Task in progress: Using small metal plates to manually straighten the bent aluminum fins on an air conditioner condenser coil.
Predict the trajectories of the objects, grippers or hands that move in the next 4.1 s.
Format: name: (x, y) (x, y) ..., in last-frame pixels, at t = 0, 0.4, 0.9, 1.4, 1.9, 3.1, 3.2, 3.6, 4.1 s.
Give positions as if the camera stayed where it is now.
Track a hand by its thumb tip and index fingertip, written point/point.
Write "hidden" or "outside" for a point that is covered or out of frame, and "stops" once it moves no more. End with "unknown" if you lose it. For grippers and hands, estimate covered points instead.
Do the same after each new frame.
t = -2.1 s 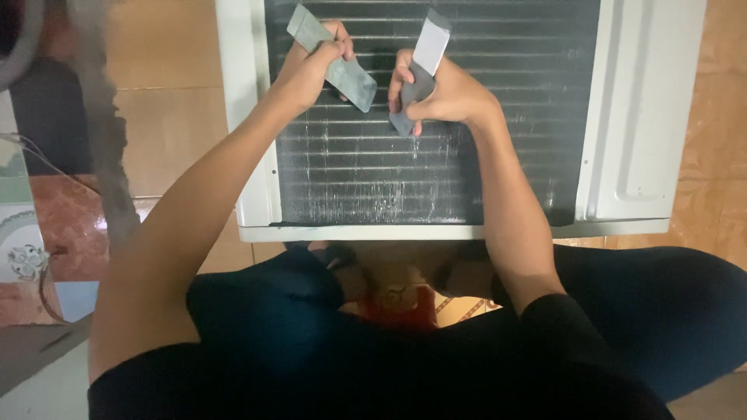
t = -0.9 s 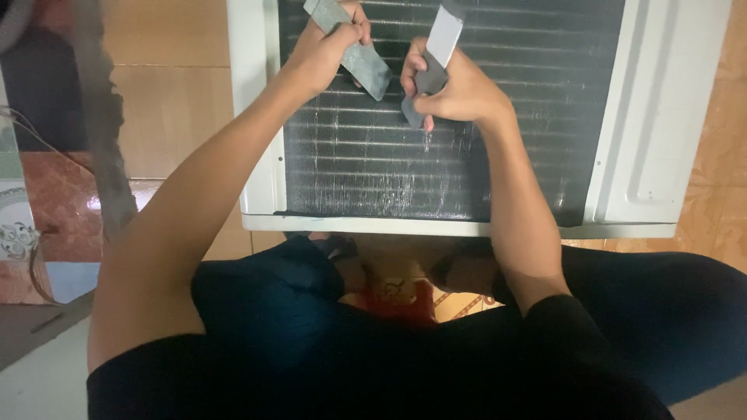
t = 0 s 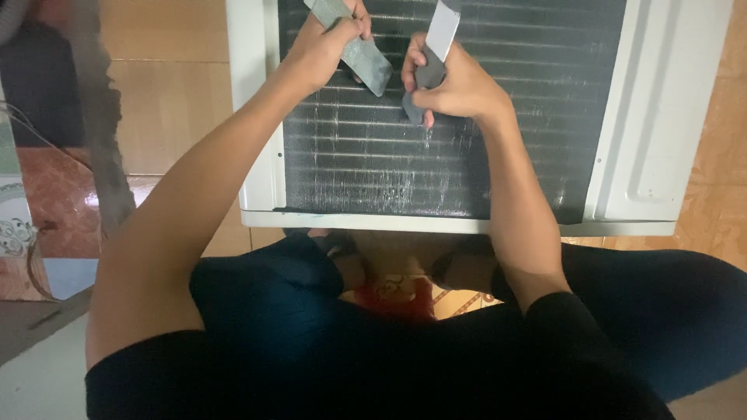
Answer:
gray metal plate with white label: (432, 61) (430, 63) (419, 62) (459, 49) (436, 58) (445, 64) stops
right hand: (420, 102)/(426, 68) (416, 103)/(423, 71) (404, 96)/(405, 62) (435, 67)/(449, 30) (420, 84)/(425, 52) (412, 86)/(444, 61) (405, 96)/(438, 64) (413, 101)/(446, 65) (422, 103)/(446, 69)

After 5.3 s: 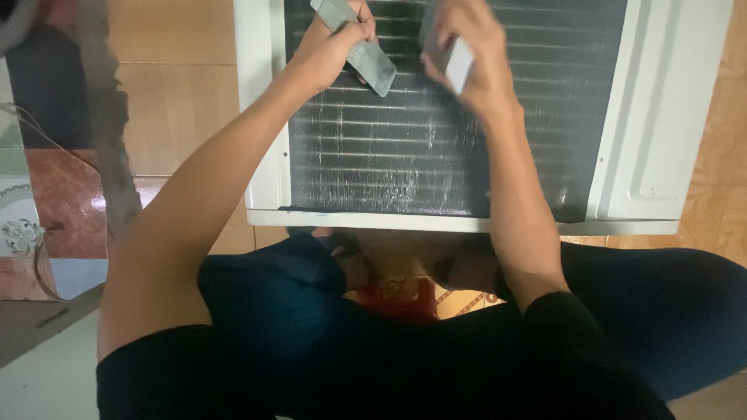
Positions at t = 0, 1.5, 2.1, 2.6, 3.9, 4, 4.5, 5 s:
greenish-gray metal plate: (354, 42) (393, 4) (417, 7) (422, 3) stops
gray metal plate with white label: (446, 49) outside (533, 0) outside outside outside outside (517, 1)
left hand: (367, 29)/(372, 34) (409, 12)/outside (432, 17)/outside (436, 15)/outside (437, 8)/outside stops
right hand: (422, 67)/(445, 46) (509, 16)/outside (494, 17)/outside (492, 15)/outside outside outside outside outside

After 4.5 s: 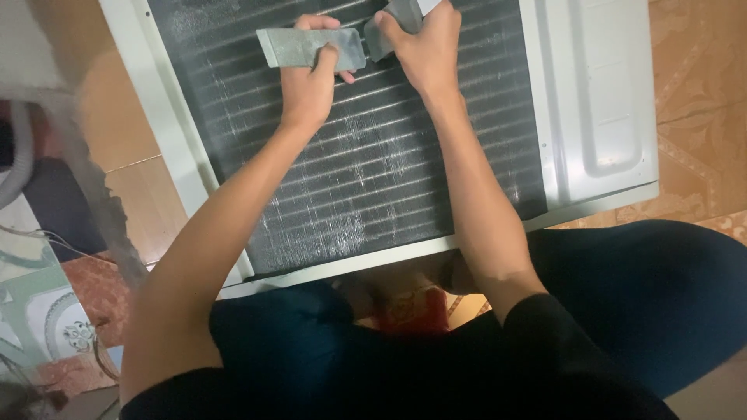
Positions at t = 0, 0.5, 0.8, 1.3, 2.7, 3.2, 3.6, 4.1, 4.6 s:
gray metal plate with white label: (404, 15) (403, 17) (403, 17) (401, 16) (388, 26) (386, 26) (384, 26) (385, 24) (432, 13)
right hand: (382, 17)/(398, 5) (385, 13)/(402, 2) (384, 10)/outside (386, 10)/(400, 2) (369, 17)/outside unknown

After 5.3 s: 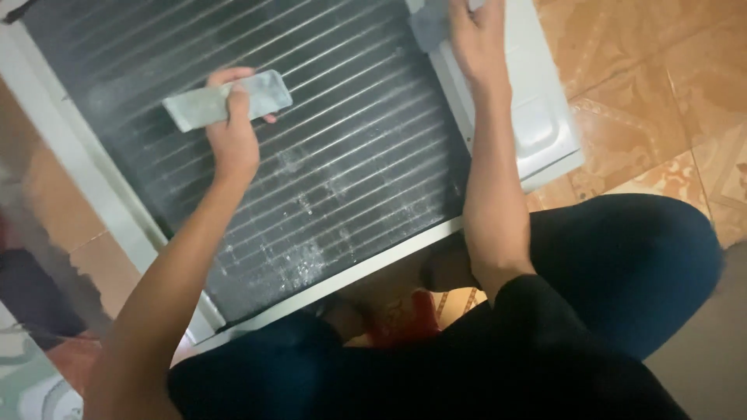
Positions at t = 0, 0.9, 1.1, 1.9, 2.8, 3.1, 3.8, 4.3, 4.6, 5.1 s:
greenish-gray metal plate: (228, 100) (336, 73) (335, 70) (340, 73) (344, 70) (347, 70) (366, 166) (405, 177) stops
gray metal plate with white label: (441, 19) (417, 24) (411, 28) (400, 39) (430, 24) (426, 28) (456, 137) (473, 141) stops
left hand: (242, 93)/(246, 72) (345, 67)/(350, 50) (345, 64)/(349, 49) (352, 64)/(357, 53) (352, 62)/(359, 49) (357, 62)/(362, 49) (393, 161)/(380, 146) (422, 182)/(418, 163) (426, 182)/(423, 163) (427, 182)/(425, 162)
right hand: outside (400, 6)/(389, 14) (398, 11)/(388, 23) (390, 27)/(395, 9) (420, 9)/(413, 14) (410, 25)/(405, 32) (448, 159)/(437, 148) (474, 156)/(462, 145) (472, 151)/(460, 145) (473, 146)/(462, 143)

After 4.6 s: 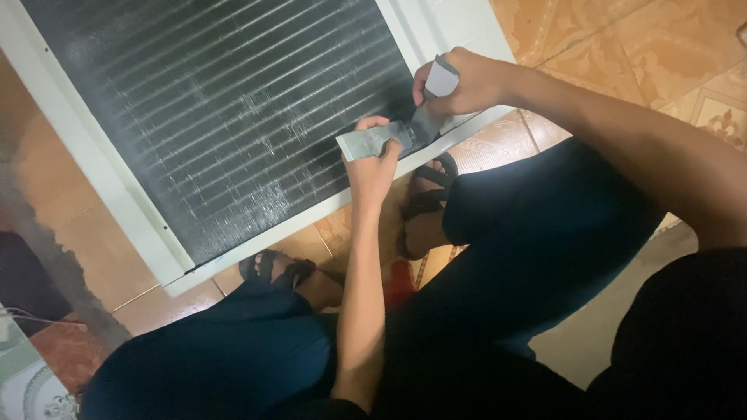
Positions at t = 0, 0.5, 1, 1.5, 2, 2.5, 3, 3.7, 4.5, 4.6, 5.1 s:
greenish-gray metal plate: (376, 140) (375, 139) (377, 140) (378, 142) (379, 142) (372, 140) (351, 144) (351, 146) (368, 140) (371, 139) (378, 138)
gray metal plate with white label: (434, 99) (434, 96) (432, 96) (418, 97) (420, 51) (423, 71) (423, 93) (432, 108) (425, 114) stops
left hand: (392, 144)/(387, 125) (392, 144)/(389, 124) (395, 144)/(390, 124) (397, 144)/(393, 125) (397, 146)/(393, 126) (394, 138)/(383, 118) (363, 144)/(368, 124) (359, 136)/(367, 127) (385, 149)/(384, 122) (387, 149)/(384, 121) (395, 142)/(391, 122)
right hand: (435, 110)/(424, 105) (435, 105)/(425, 103) (429, 106)/(425, 103) (414, 98)/(407, 96) (415, 40)/(411, 44) (424, 101)/(412, 72) (435, 108)/(419, 86) (449, 104)/(424, 97) (448, 106)/(421, 98) (454, 126)/(423, 108) (447, 115)/(420, 100)

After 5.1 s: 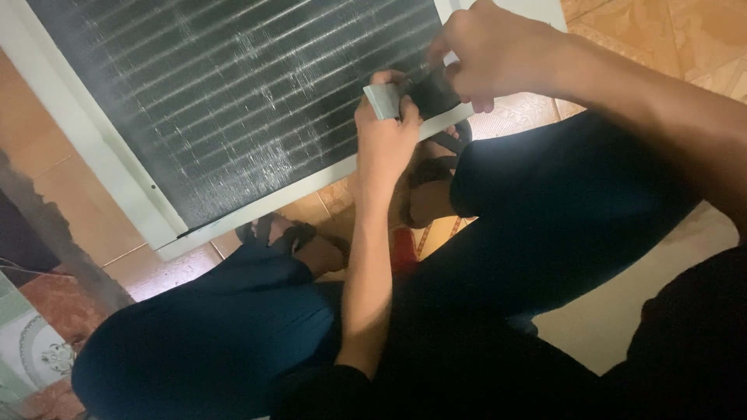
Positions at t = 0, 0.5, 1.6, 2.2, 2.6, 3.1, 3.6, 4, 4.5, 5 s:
greenish-gray metal plate: (389, 99) (379, 98) (164, 120) (158, 127) (141, 179) (164, 174) (157, 171) (173, 184) (195, 186) (206, 190)
gray metal plate with white label: (439, 79) (441, 25) (328, 135) (255, 109) (264, 96) (278, 63) (295, 61) (295, 60) (294, 61) (288, 62)
left hand: (408, 105)/(405, 81) (395, 96)/(387, 70) (180, 134)/(192, 120) (177, 136)/(176, 115) (168, 182)/(158, 156) (191, 182)/(174, 154) (180, 179)/(165, 148) (201, 185)/(176, 163) (210, 190)/(189, 166) (219, 202)/(203, 174)
right hand: (469, 77)/(439, 58) (466, 30)/(441, 18) (346, 148)/(325, 133) (246, 127)/(229, 105) (248, 115)/(214, 80) (254, 57)/(245, 47) (275, 48)/(273, 36) (274, 48)/(266, 34) (272, 48)/(267, 38) (260, 54)/(258, 48)

